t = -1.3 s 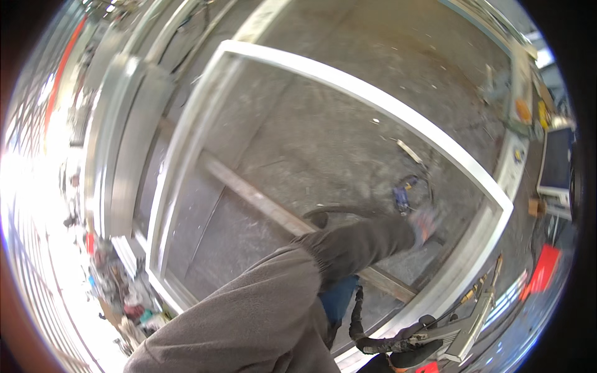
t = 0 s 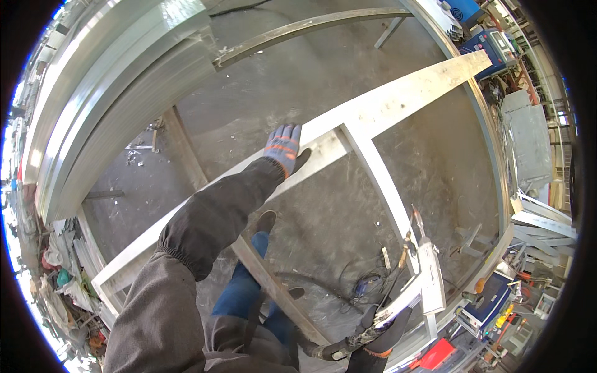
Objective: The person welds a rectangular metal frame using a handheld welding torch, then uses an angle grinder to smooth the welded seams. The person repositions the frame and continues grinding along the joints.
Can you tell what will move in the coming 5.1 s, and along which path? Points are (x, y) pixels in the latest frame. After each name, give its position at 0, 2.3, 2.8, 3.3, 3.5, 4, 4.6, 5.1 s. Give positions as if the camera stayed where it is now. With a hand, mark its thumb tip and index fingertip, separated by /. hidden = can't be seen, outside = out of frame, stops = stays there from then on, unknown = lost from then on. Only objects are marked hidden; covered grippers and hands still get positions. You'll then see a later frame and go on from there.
silver handheld welding torch: (426, 277) (384, 145) (381, 143) (379, 141) (382, 145) (398, 167) (405, 182) (405, 189)
right hand: (397, 311)/(395, 305) (372, 157)/(344, 190) (364, 155)/(339, 187) (362, 155)/(336, 186) (364, 161)/(340, 190) (356, 203)/(348, 215) (353, 223)/(351, 228) (350, 229)/(350, 232)

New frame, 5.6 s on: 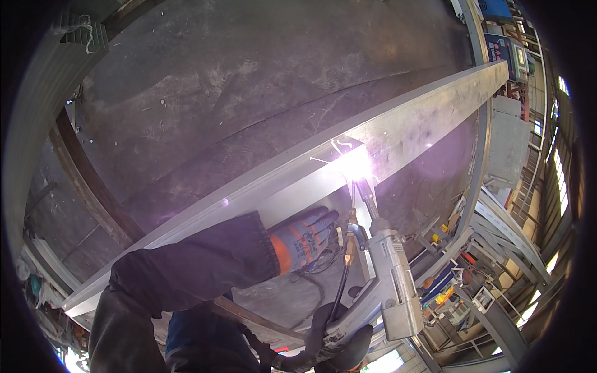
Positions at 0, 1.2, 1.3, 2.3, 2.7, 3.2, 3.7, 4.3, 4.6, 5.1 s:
silver handheld welding torch: (391, 278) (372, 290) (372, 289) (402, 260) (401, 258) (399, 258) (399, 259) (396, 265) (393, 267) (389, 272)
left hand: (310, 244)/(322, 226) (309, 252)/(321, 237) (310, 254)/(321, 239) (307, 259)/(314, 250) (309, 262)/(316, 251) (310, 259)/(316, 251) (306, 260)/(317, 248) (307, 255)/(320, 244) (308, 256)/(315, 248) (308, 252)/(314, 245)
right hand: (320, 321)/(344, 301) (352, 335)/(313, 326) (356, 335)/(313, 327) (382, 312)/(363, 272) (380, 309)/(363, 271) (382, 305)/(364, 277) (381, 311)/(358, 274) (382, 320)/(340, 291) (378, 315)/(340, 295) (315, 322)/(322, 311)

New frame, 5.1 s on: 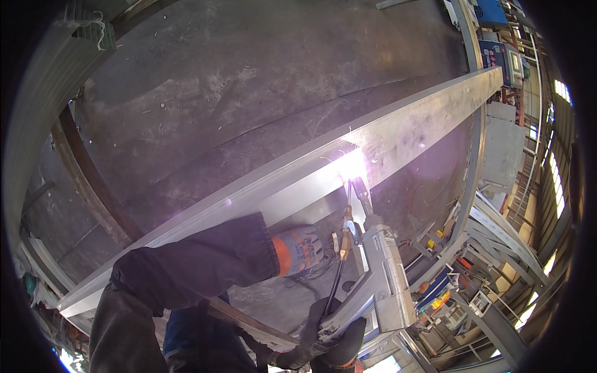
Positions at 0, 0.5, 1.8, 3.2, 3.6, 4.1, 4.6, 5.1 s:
silver handheld welding torch: (384, 272) (381, 278) (292, 362) (290, 363) (286, 358) (283, 368) outside outside
green angle grinder: hidden hidden (413, 298) (413, 298) (413, 298) (413, 298) (404, 288) (363, 293)
left hand: (305, 254)/(311, 248) (305, 254)/(312, 248) (274, 209)/(285, 205) outside (332, 351)/(335, 348) (396, 293)/(409, 284) (390, 282)/(396, 273) (350, 288)/(345, 278)
right hand: (312, 323)/(319, 312) (310, 334)/(311, 323) (271, 363)/(278, 361) (290, 354)/(284, 354) (281, 355)/(281, 348) (263, 362)/(257, 364) (320, 335)/(318, 333) (344, 286)/(341, 283)

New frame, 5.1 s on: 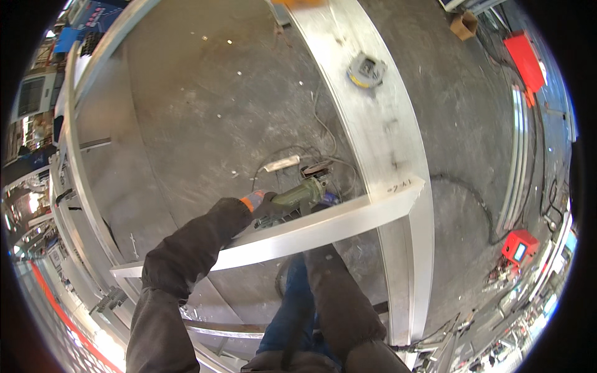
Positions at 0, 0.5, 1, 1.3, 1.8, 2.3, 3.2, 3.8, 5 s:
green angle grinder: (298, 194) (319, 251) (364, 362) (428, 367) (463, 260) (442, 226) (445, 226) (445, 224) (453, 214)
left hand: (287, 210)/(281, 205) (252, 215)/(255, 207) (337, 366)/(325, 347) outside/(395, 354) (436, 311)/(442, 291) (455, 242)/(450, 223) (458, 245)/(450, 228) (456, 243)/(448, 221) (463, 232)/(458, 230)
right hand: (302, 207)/(297, 209) (300, 239)/(294, 240) (358, 345)/(350, 332) (427, 364)/(427, 341) (448, 274)/(449, 265) (435, 238)/(444, 212) (438, 239)/(447, 216) (437, 237)/(448, 212) (443, 225)/(453, 201)

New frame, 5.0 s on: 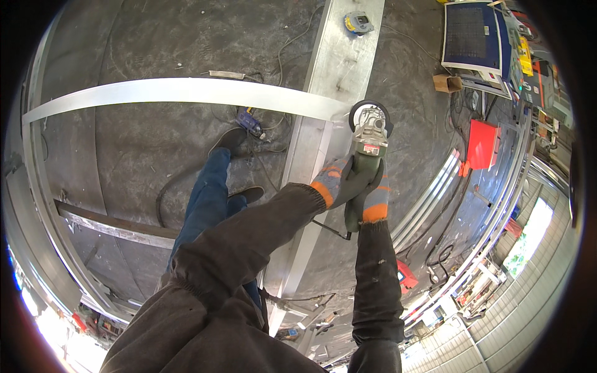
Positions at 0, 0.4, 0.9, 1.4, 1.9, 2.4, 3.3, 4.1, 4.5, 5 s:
green angle grinder: (368, 159) (367, 161) (366, 156) (365, 156) (363, 157) (367, 154) (368, 154) (359, 173) (342, 189) (348, 164)
left hand: (374, 172)/(368, 175) (375, 180)/(370, 174) (376, 172)/(371, 163) (369, 167)/(365, 166) (371, 169)/(367, 172) (374, 175)/(366, 161) (370, 167)/(362, 163) (362, 187)/(356, 183) (353, 197)/(354, 188) (357, 188)/(355, 184)
right hand: (353, 171)/(367, 158) (353, 171)/(364, 159) (352, 169)/(366, 155) (351, 166)/(366, 154) (347, 171)/(362, 157) (348, 164)/(367, 152) (352, 164)/(367, 154) (340, 186)/(356, 171) (332, 195)/(342, 177) (334, 186)/(339, 169)

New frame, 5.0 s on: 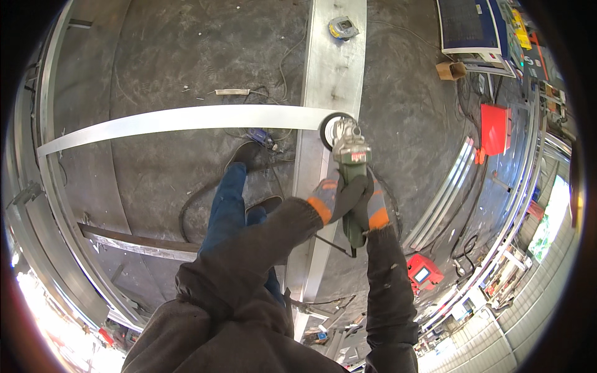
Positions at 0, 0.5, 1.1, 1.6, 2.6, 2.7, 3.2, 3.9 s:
green angle grinder: (353, 169) (355, 178) (363, 171) (342, 233) (129, 228) (118, 225) (37, 166) (33, 135)
left hand: (363, 192)/(361, 187) (365, 191)/(365, 186) (377, 186)/(371, 192) (348, 251)/(350, 247) (115, 264)/(129, 239) (104, 255)/(119, 232) (34, 186)/(42, 174) (24, 154)/(35, 139)
right hand: (341, 191)/(346, 174) (347, 186)/(356, 167) (358, 178)/(360, 170) (331, 246)/(343, 235) (138, 230)/(147, 215) (126, 228)/(134, 213) (39, 181)/(42, 163) (39, 143)/(42, 128)

